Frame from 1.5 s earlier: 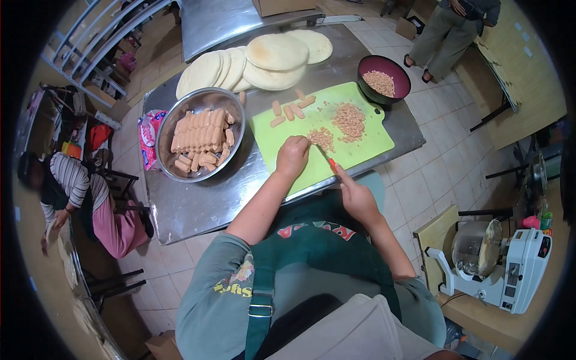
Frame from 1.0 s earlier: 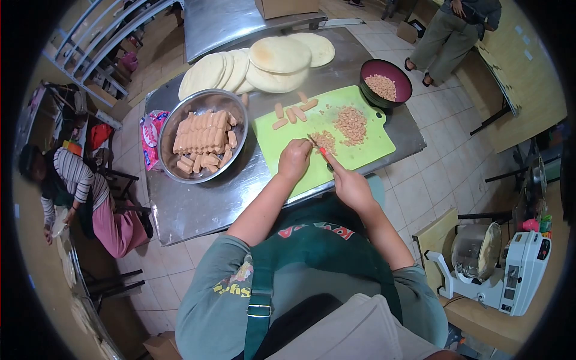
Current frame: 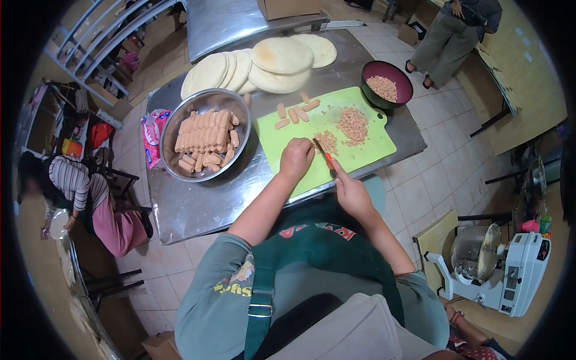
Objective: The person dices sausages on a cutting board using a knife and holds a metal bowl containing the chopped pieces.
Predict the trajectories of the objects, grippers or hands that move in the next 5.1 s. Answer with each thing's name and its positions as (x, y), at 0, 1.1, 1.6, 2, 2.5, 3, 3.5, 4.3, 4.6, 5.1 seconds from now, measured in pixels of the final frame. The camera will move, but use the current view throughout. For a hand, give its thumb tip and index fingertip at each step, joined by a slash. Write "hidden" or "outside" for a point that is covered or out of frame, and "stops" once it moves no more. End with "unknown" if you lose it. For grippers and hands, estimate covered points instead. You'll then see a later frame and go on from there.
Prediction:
red-handled knife: (328, 157) (324, 156) (320, 152) (329, 169) (321, 157) (325, 167) (317, 165) (317, 160) stops
left hand: (313, 149)/(310, 149) (311, 149)/(310, 147) (310, 148)/(308, 148) (310, 146)/(307, 145) (303, 150)/(303, 148) (301, 150)/(297, 152) (300, 150)/(297, 152) (297, 154)/(294, 149) (298, 152)/(294, 150) (286, 154)/(288, 144)
right hand: (338, 181)/(335, 159) (337, 182)/(331, 159) (334, 180)/(325, 154) (339, 195)/(337, 171) (332, 181)/(328, 158) (338, 193)/(332, 167) (331, 192)/(324, 167) (330, 184)/(325, 162) (330, 189)/(323, 168) (333, 184)/(326, 163)

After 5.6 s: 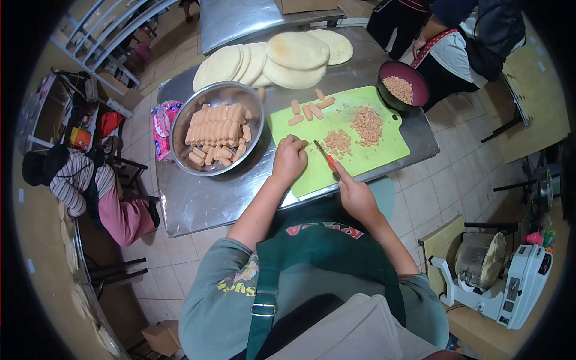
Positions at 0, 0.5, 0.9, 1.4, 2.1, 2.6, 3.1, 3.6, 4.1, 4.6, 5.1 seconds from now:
red-handled knife: (328, 158) (325, 157) (329, 164) (360, 165) (350, 173) (358, 168) (351, 169) (358, 176) (356, 171) (359, 175) (341, 160)
left hand: (304, 150)/(306, 145) (309, 149)/(306, 147) (308, 147)/(306, 145) (331, 155)/(329, 153) (328, 155)/(325, 154) (333, 157)/(332, 154) (333, 156)/(330, 155) (334, 156)/(334, 153) (338, 158)/(335, 156) (335, 157)/(333, 155) (309, 146)/(315, 134)
right hand: (343, 184)/(337, 162) (338, 181)/(333, 159) (344, 187)/(337, 167) (371, 191)/(368, 168) (362, 198)/(356, 175) (368, 194)/(366, 171) (362, 195)/(357, 172) (372, 201)/(367, 179) (367, 197)/(365, 175) (370, 201)/(367, 178) (354, 183)/(350, 162)

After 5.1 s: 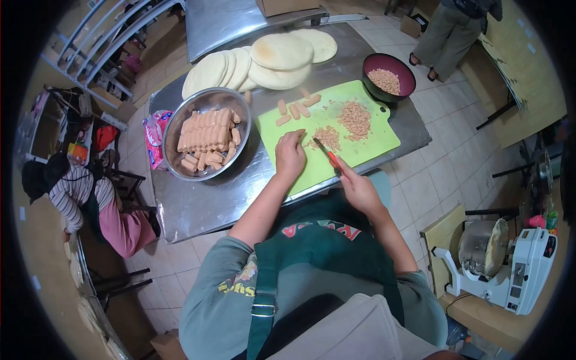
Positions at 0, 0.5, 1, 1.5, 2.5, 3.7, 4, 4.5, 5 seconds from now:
red-handled knife: (329, 156) (345, 153) (349, 150) (353, 149) (386, 102) stops
pile of diced sausage: (328, 138) (328, 138) (328, 138) (328, 138) (328, 138) (359, 123) (357, 121) (352, 122) (352, 122)
left hand: (297, 144)/(303, 133) (309, 140)/(309, 131) (317, 139)/(313, 124) (336, 147)/(326, 119) (336, 159)/(321, 129) (354, 122)/(367, 112) (358, 127)/(364, 123) (328, 114)/(330, 105) (348, 149)/(331, 116)
right hand: (344, 178)/(339, 157) (358, 176)/(354, 155) (363, 176)/(355, 156) (364, 175)/(363, 155) (379, 122)/(381, 116) (378, 122)/(379, 116) (378, 121)/(380, 116) (380, 121)/(380, 121) (378, 121)/(378, 116)

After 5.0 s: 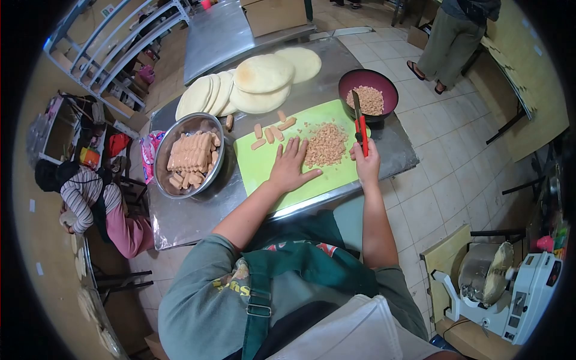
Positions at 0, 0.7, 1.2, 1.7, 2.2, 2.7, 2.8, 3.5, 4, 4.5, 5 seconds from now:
pile of diced sausage: (325, 145) (326, 144) (331, 145) (338, 144) (340, 146) (333, 143) (326, 144) stops
left hand: (319, 173)/(304, 140) (310, 123)/(311, 115) (335, 136)/(330, 117) (350, 160)/(350, 137) (347, 155)/(350, 143) (324, 143)/(329, 136) (309, 133)/(314, 121) (281, 136)/(275, 125) (271, 131)/(264, 127) (282, 136)/(272, 131) (284, 132)/(280, 122)

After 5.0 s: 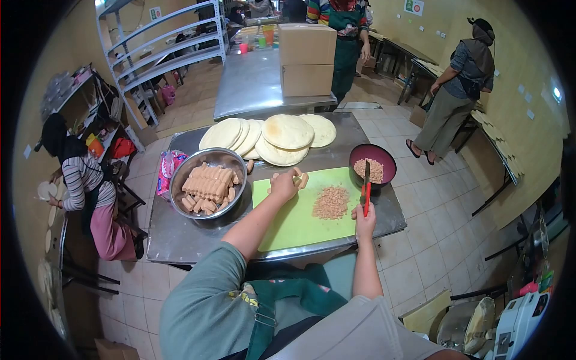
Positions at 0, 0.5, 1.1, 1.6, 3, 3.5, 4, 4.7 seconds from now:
red-handled knife: (366, 186) (367, 186) (368, 186) (367, 186) (286, 224) (277, 220) (291, 239) (276, 219)
small sausage: hidden hidden (277, 173) (274, 189) stops
left hand: (297, 186)/(295, 177) (281, 182)/(274, 172) (281, 179)/(276, 174) (278, 210)/(278, 204) (268, 222)/(271, 218) stops
right hand: (358, 204)/(359, 203) (359, 205)/(360, 203) (359, 204)/(359, 204) (357, 203)/(358, 201) (295, 240)/(294, 225) (290, 239)/(284, 223) (305, 260)/(299, 242) (289, 238)/(282, 222)

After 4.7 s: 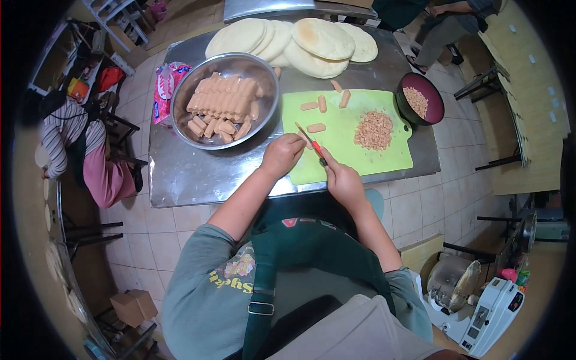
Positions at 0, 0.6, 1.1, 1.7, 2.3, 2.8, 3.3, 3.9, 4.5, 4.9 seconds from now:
red-handled knife: (315, 145) (337, 170) (317, 151) (335, 171) (338, 174) (329, 162) (322, 155) (320, 160) (318, 151) (316, 149)
small sausage: (316, 128) (316, 128) (316, 128) (316, 128) (319, 128) (301, 133) (302, 143) stops
left hand: (303, 148)/(304, 145) (303, 150)/(304, 146) (304, 148)/(304, 146) (304, 148)/(304, 146) (320, 134)/(316, 128) (304, 141)/(297, 133) (295, 151)/(299, 147) stops
right hand: (329, 169)/(322, 149) (353, 194)/(348, 172) (332, 174)/(325, 154) (351, 196)/(345, 175) (352, 198)/(349, 178) (344, 183)/(340, 164) (336, 179)/(333, 159) (336, 185)/(329, 165) (332, 175)/(328, 154) (329, 172)/(324, 151)

